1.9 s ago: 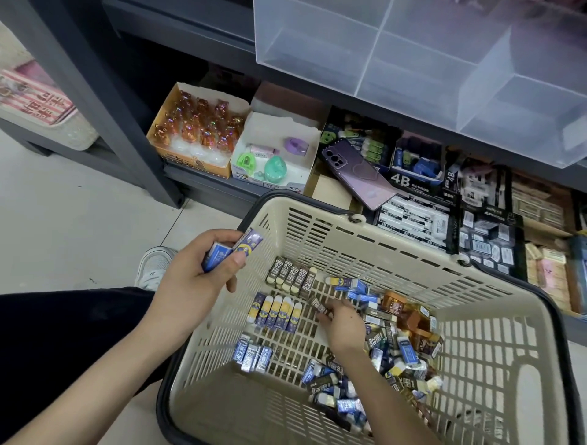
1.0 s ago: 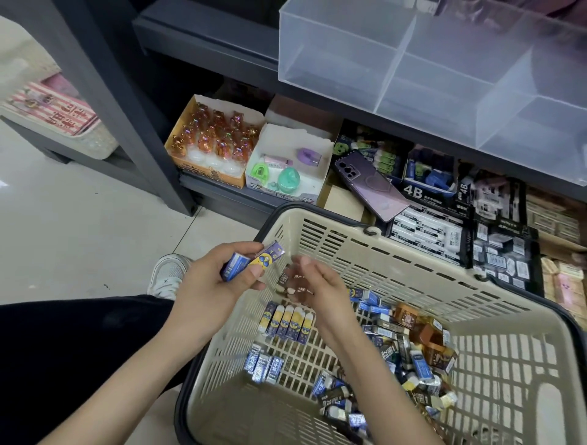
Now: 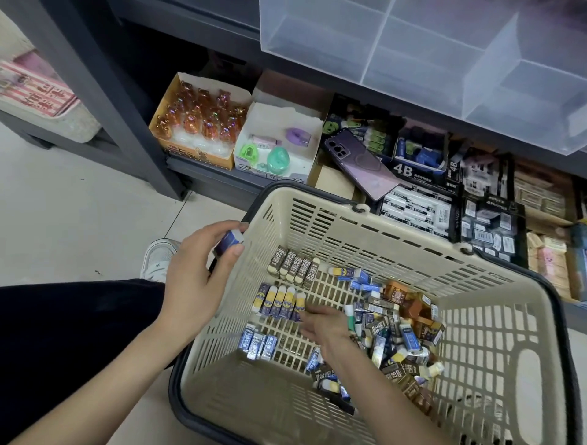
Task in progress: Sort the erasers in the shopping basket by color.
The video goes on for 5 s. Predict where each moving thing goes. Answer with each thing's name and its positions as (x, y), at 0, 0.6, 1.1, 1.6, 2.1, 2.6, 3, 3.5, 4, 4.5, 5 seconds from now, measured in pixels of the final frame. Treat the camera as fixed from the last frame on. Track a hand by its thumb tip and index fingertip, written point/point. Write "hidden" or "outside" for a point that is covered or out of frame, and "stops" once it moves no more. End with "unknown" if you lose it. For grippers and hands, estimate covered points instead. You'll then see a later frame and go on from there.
blue eraser: (228, 242) (268, 275) (285, 342) (272, 346) stops
purple and yellow eraser: (341, 272) (341, 272) (341, 272) (341, 272) (341, 272) (337, 276) (333, 280) (327, 286) (294, 333) (279, 305) (282, 310)
left hand: (241, 243)/(248, 224) (280, 280)/(281, 263) (249, 275)/(230, 229) (248, 273)/(238, 229) (258, 265)/(238, 224) (260, 261)/(238, 221) (262, 262)/(241, 221) (279, 272)/(275, 242) (302, 333)/(314, 306) (286, 302)/(295, 277) (289, 308)/(298, 287)
right hand: (299, 318)/(304, 308) (292, 268)/(277, 277) (288, 353)/(289, 346) (263, 350)/(271, 363) (352, 309)/(351, 274) (341, 304)/(345, 282) (326, 289)/(329, 269) (319, 289)/(328, 277) (321, 347)/(317, 329) (319, 386)/(306, 357) (326, 388)/(315, 361)

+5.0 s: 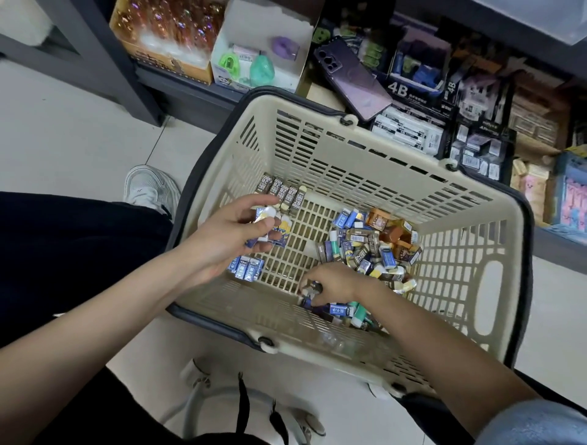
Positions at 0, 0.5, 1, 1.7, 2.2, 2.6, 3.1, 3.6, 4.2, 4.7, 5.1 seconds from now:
purple and yellow eraser: (264, 217) (279, 235) (294, 240) hidden hidden hidden hidden hidden hidden hidden hidden
purple and yellow eraser: hidden (309, 253) hidden hidden (202, 168) (199, 162) (195, 156) (192, 148) (190, 158) (189, 166) hidden
brown 2B eraser: hidden (350, 277) hidden hidden (326, 233) (309, 220) (307, 220) (306, 204) hidden hidden hidden
brown 2B eraser: hidden (351, 233) (322, 222) (278, 206) (174, 127) (178, 129) (170, 123) (163, 116) (170, 128) (164, 124) (174, 136)
blue eraser: hidden hidden hidden hidden (239, 150) (232, 145) (229, 140) (223, 129) (227, 141) (296, 202) (241, 261)
blue eraser: hidden (335, 229) (313, 226) (301, 207) (209, 123) (208, 124) (199, 118) (191, 108) (197, 120) (193, 112) (208, 126)
left hand: (273, 221)/(282, 201) (290, 219)/(302, 215) (316, 201)/(322, 199) (317, 233)/(320, 199) (245, 154)/(222, 113) (230, 146)/(218, 104) (226, 144)/(210, 104) (224, 128)/(199, 96) (222, 144)/(206, 102) (211, 128)/(208, 101) (220, 145)/(212, 117)
right hand: (309, 303)/(300, 281) (317, 243)/(314, 232) (290, 258)/(298, 192) (310, 234)/(310, 205) (331, 234)/(326, 216) (312, 219)/(316, 209) (316, 214)/(324, 213) (299, 203)/(312, 200) (275, 158)/(266, 161) (301, 201)/(295, 187) (242, 264)/(242, 258)

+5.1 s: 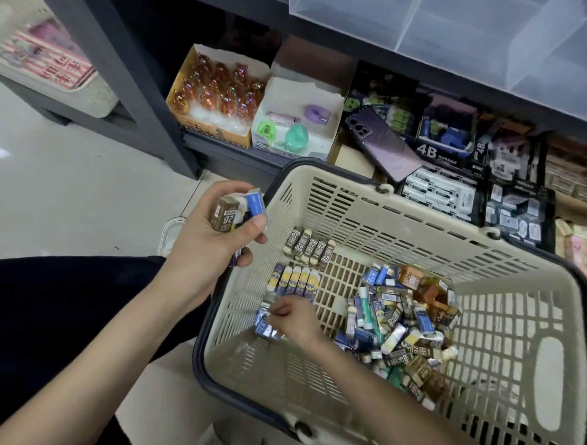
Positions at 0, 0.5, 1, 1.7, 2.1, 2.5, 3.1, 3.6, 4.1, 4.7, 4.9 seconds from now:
purple and yellow eraser: hidden hidden hidden (276, 245) (278, 242) (276, 246) (292, 249) (277, 236) (303, 264) (312, 309) (340, 292)
purple and yellow eraser: hidden hidden hidden (253, 274) (255, 278) (245, 264) (263, 248) (248, 238) (274, 257) (252, 250) (259, 243)
brown 2B eraser: (225, 214) (262, 240) (248, 231) (257, 238) (255, 237) (244, 233) (254, 240) (238, 229) (267, 249) (243, 225) (244, 220)
blue eraser: (256, 204) (292, 240) (298, 297) hidden hidden hidden hidden hidden hidden hidden hidden
blue eraser: hidden hidden hidden (283, 266) (328, 277) (278, 326) (311, 332) (286, 327) stops
left hand: (267, 222)/(259, 194) (295, 253)/(293, 227) (278, 241)/(278, 230) (288, 251)/(293, 243) (285, 250)/(285, 239) (280, 257)/(277, 240) (295, 256)/(288, 244) (279, 242)/(272, 230) (302, 273)/(299, 254) (262, 241)/(276, 217) (269, 225)/(273, 212)
right hand: (269, 320)/(271, 315) (318, 249)/(304, 240) (300, 298)/(300, 286) (301, 261)/(295, 247) (331, 282)/(330, 273) (271, 325)/(284, 323) (304, 317)/(309, 314) (285, 324)/(291, 323) (335, 263)/(316, 267) (323, 305)/(320, 301) (350, 283)/(343, 276)

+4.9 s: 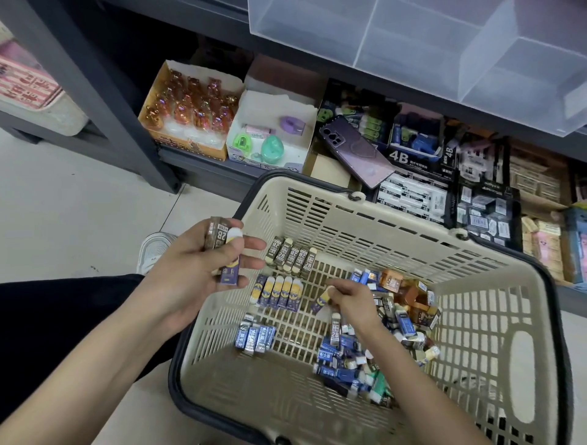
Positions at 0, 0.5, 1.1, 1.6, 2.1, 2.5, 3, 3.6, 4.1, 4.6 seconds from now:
purple and yellow eraser: (323, 299) (321, 270) (311, 300) (304, 298) stops
purple and yellow eraser: (232, 257) (232, 245) (240, 243) (268, 259) (323, 291) (305, 295) hidden hidden hidden hidden
brown 2B eraser: (216, 235) (227, 222) (231, 226) (250, 247) (226, 239) (236, 245) (277, 277) (327, 261) (316, 264) (315, 271)
left hand: (242, 238)/(246, 225) (243, 241)/(247, 229) (246, 242)/(254, 225) (268, 263)/(271, 241) (245, 236)/(246, 231) (265, 246)/(258, 225) (289, 288)/(292, 264) (241, 254)/(227, 215) stops
right hand: (332, 290)/(325, 283) (329, 261)/(332, 259) (314, 288)/(314, 284) (310, 254)/(302, 259) (328, 287)/(325, 282) (309, 293)/(311, 278) (286, 277)/(285, 260) (325, 271)/(326, 270) (319, 266)/(319, 269) (322, 331)/(320, 297)

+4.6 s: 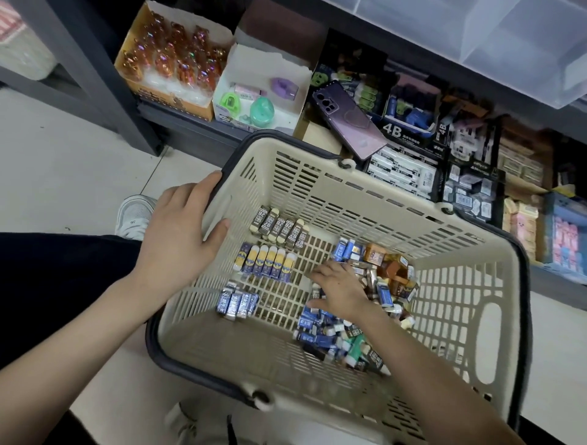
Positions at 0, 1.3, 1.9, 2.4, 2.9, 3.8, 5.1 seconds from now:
brown 2B eraser: hidden hidden hidden (309, 321) (305, 267) (305, 243) (247, 190)
purple and yellow eraser: hidden hidden hidden hidden hidden (302, 269) (244, 201)
blue eraser: hidden hidden hidden hidden hidden (269, 276) (213, 192)
blue eraser: hidden hidden hidden hidden hidden (257, 271) (199, 190)
left hand: (228, 219)/(214, 176) (224, 221)/(217, 172) (223, 219)/(216, 169) (218, 217)/(214, 175) (291, 250)/(309, 252) (289, 266)/(294, 257) (247, 206)/(241, 190)
right hand: (304, 300)/(304, 268) (295, 335)/(289, 319) (302, 342)/(296, 325) (297, 337)/(292, 320) (273, 278)/(270, 249) (331, 228)/(298, 230) (282, 202)/(272, 190)

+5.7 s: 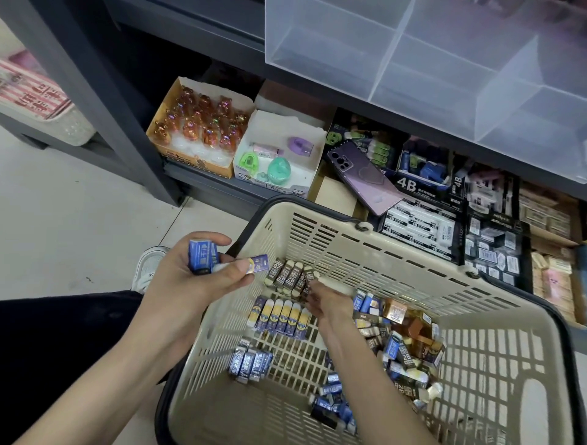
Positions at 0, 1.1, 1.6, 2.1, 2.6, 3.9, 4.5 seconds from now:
brown 2B eraser: (311, 279) (317, 293) stops
purple and yellow eraser: (248, 266) (303, 323) (256, 307) (253, 315) stops
blue eraser: (211, 256) (237, 262) (234, 245) (254, 269) (281, 319) hidden hidden
blue eraser: (199, 255) (219, 261) (211, 253) (226, 269) (231, 264) (252, 361) hidden
left hand: (259, 261)/(234, 242) (245, 262)/(246, 253) (236, 256)/(242, 253) (257, 283)/(259, 267) (251, 261)/(257, 259) (241, 295)/(234, 249) (239, 296)/(238, 256)
right hand: (308, 284)/(310, 287) (297, 321)/(300, 320) (255, 313)/(260, 304) (275, 277)/(268, 273) (288, 320)/(281, 306) (245, 357)/(242, 348) (317, 414)/(306, 386)

